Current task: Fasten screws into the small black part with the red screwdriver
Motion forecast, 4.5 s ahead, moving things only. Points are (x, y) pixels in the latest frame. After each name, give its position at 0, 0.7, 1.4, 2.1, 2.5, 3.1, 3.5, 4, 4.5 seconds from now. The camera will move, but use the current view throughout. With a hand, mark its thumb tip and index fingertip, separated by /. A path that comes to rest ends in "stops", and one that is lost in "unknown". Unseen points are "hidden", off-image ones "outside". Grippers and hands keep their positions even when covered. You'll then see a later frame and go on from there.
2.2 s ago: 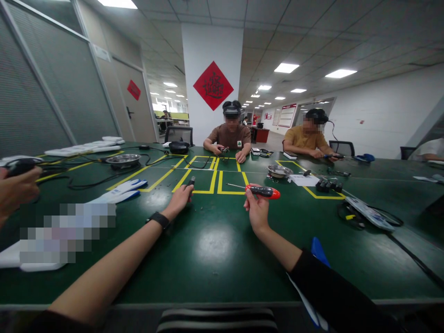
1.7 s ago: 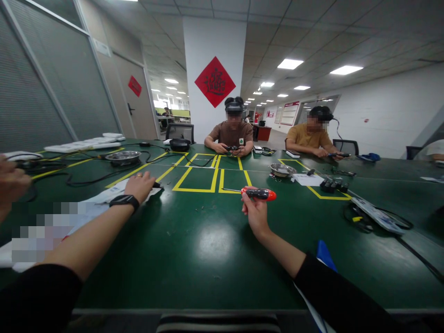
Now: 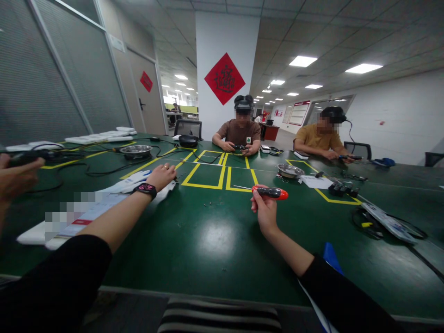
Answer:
red and black screwdriver: (267, 191) (269, 191) (266, 191) (268, 192) (270, 192) (265, 193) (239, 214) (251, 198) (269, 215)
small black part: (176, 179) (182, 177) (189, 181) (174, 170) (176, 180) (177, 180) (220, 201) (242, 209) (243, 212)
left hand: (174, 175)/(175, 177) (182, 175)/(188, 179) (196, 186)/(193, 186) (173, 168)/(173, 169) (176, 170)/(175, 173) (173, 175)/(174, 173) (222, 206)/(218, 205) (235, 209)/(240, 208) (237, 209)/(237, 210)
right hand: (256, 192)/(256, 187) (258, 191)/(257, 187) (257, 192)/(256, 188) (258, 192)/(258, 187) (260, 190)/(259, 187) (255, 192)/(254, 187) (247, 210)/(239, 208) (241, 219)/(241, 210) (244, 213)/(244, 213)

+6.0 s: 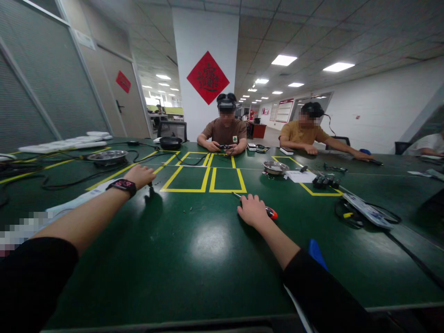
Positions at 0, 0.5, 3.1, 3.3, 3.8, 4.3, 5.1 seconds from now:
red and black screwdriver: (267, 211) (246, 199) (229, 217) (229, 217) (230, 217) (248, 188) (235, 193)
small black part: (151, 184) (204, 186) (218, 214) stops
left hand: (151, 177)/(151, 178) (208, 189)/(209, 193) (225, 223)/(224, 211) (224, 223)/(223, 211) (196, 192)/(198, 190) (191, 204)/(186, 204) (195, 205)/(189, 205)
right hand: (240, 206)/(243, 200) (248, 204)/(249, 201) (292, 307)/(286, 262) (273, 259)/(275, 233) (239, 211)/(227, 209) (243, 185)/(239, 186) (236, 188)/(231, 194)

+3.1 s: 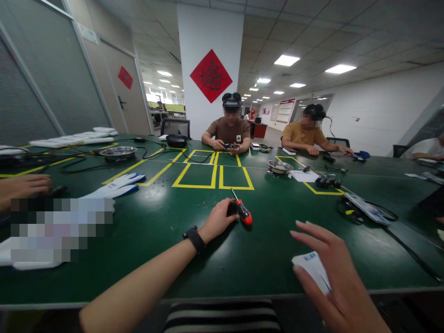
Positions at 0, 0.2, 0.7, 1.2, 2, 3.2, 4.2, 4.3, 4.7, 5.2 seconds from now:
red and black screwdriver: (243, 211) (243, 211) (244, 212) (259, 185) (248, 189) (244, 191) (250, 190) stops
left hand: (239, 216)/(238, 206) (238, 217)/(237, 205) (214, 187)/(215, 186) (205, 199)/(200, 199) (209, 200)/(202, 200) (210, 197)/(203, 200) (213, 198)/(208, 205) (212, 196)/(207, 205) (208, 206)/(202, 196) (212, 201)/(214, 192)
right hand: (305, 286)/(299, 249) (285, 249)/(285, 226) (251, 206)/(240, 204) (255, 182)/(250, 183) (249, 185)/(243, 191) (246, 188)/(243, 192) (254, 185)/(252, 190) stops

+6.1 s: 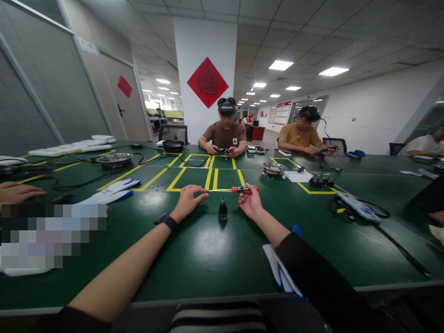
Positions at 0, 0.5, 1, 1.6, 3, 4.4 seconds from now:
red and black screwdriver: (242, 189) (245, 186) (237, 205) hidden hidden (233, 194)
small black part: (223, 210) (223, 210) (223, 210) (223, 210) (223, 210) (218, 202)
left hand: (208, 194)/(207, 191) (206, 193)/(210, 197) (216, 197)/(220, 201) (217, 204)/(218, 208) (220, 203)/(219, 203) (224, 211)/(222, 202)
right hand: (248, 184)/(244, 189) (248, 183)/(243, 185) (240, 206)/(234, 205) (224, 203)/(218, 201) (220, 202)/(219, 202) (223, 207)/(224, 207)

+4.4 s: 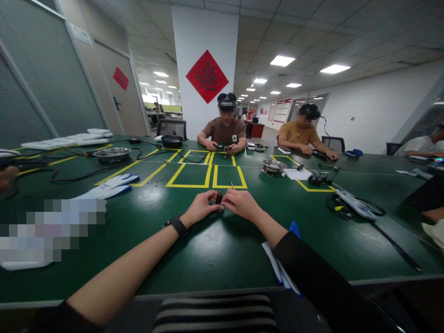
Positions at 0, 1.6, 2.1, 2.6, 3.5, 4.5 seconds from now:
red and black screwdriver: (233, 189) (233, 189) (233, 189) (244, 182) (252, 177) (261, 179)

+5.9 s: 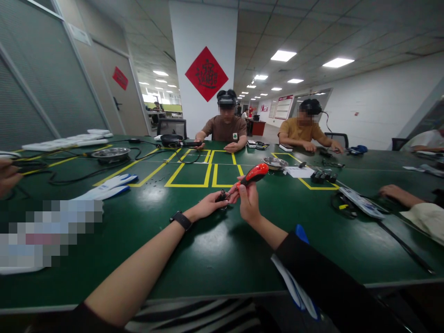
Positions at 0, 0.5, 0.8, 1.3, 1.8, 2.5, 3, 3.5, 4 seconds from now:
red and black screwdriver: (251, 177) (241, 176) (239, 172) (242, 174) (245, 174) (242, 172) stops
right hand: (242, 185)/(239, 180) (232, 188)/(238, 179) stops

